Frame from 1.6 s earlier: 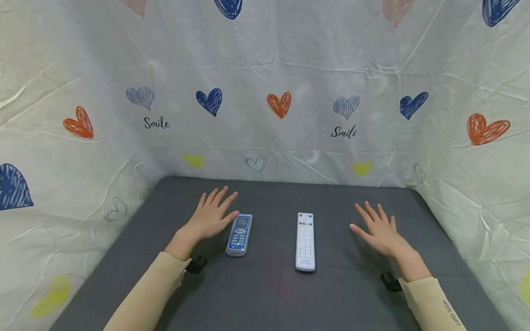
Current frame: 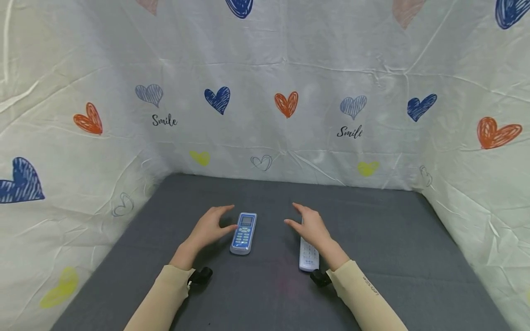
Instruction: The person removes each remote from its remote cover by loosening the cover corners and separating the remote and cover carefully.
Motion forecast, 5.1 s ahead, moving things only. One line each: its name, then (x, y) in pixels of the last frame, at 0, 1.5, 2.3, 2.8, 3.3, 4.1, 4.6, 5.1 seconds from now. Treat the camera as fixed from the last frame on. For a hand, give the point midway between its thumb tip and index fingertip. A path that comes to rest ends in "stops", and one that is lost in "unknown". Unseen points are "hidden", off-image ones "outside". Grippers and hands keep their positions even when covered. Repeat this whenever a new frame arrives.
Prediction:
white remote with blue face: (243, 233) (246, 230) (247, 228) (249, 222) (253, 215) (255, 213) (253, 214) (253, 220)
translucent silicone remote cover: (243, 234) (246, 231) (247, 228) (249, 223) (253, 216) (256, 213) (253, 214) (253, 220)
left hand: (222, 214) (227, 223) (228, 221) (230, 217) (233, 213) stops
right hand: (273, 211) (240, 228) (240, 227) (243, 222) (247, 216) (250, 212) stops

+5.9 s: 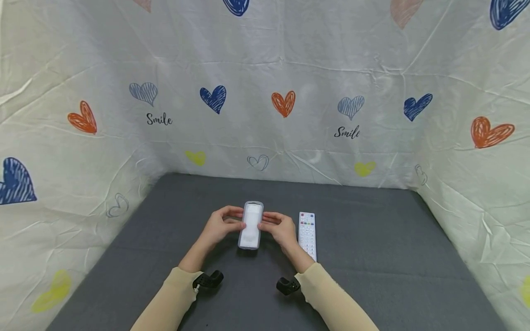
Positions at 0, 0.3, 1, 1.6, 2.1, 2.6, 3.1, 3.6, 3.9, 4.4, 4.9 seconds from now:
white remote with blue face: (251, 225) (250, 228) (250, 232) (250, 234) (250, 235) (250, 236) (249, 234) (250, 234) (249, 235) (249, 233) (250, 230)
translucent silicone remote cover: (251, 225) (250, 228) (250, 232) (250, 234) (250, 235) (250, 236) (249, 234) stops

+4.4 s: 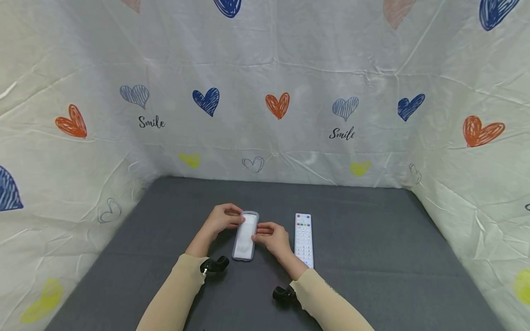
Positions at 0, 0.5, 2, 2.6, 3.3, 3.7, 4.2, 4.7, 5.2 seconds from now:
right hand: (240, 228) (241, 222) (236, 211) stops

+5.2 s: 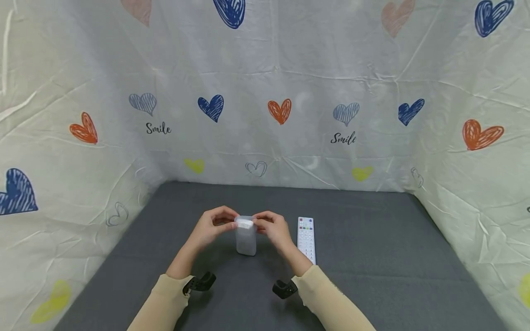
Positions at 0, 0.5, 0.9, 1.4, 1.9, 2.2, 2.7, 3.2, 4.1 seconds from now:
left hand: (224, 218) (221, 219) (221, 217) (221, 221) (222, 225) (221, 227) (222, 228) (222, 229) (222, 234)
right hand: (239, 216) (237, 217) (238, 218) (238, 221) (239, 224) (238, 226) (239, 227) (240, 228) (240, 231)

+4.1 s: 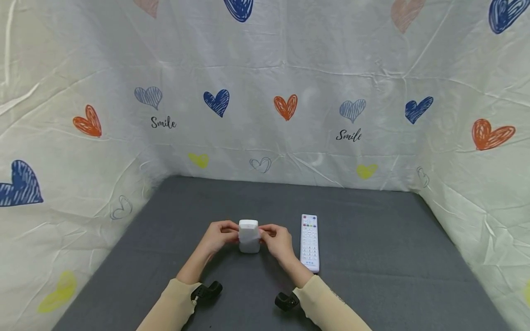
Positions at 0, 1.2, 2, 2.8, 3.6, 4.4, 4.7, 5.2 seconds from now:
right hand: (244, 228) (244, 231) (244, 233) (245, 238) (247, 237) (248, 230) (247, 218) (240, 216)

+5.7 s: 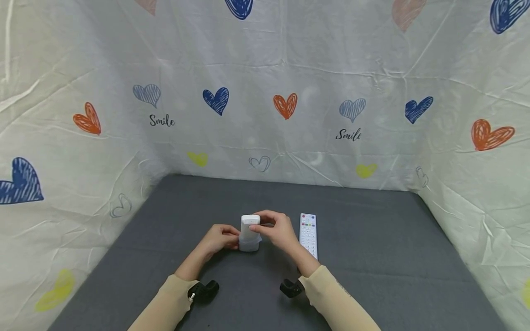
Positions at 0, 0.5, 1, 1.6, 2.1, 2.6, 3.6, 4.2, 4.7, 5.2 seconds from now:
translucent silicone remote cover: (249, 244) (250, 240) (248, 239) (248, 240) (248, 239) (249, 239) (251, 242) (251, 238) (250, 235) (244, 230)
right hand: (237, 220) (242, 215) stops

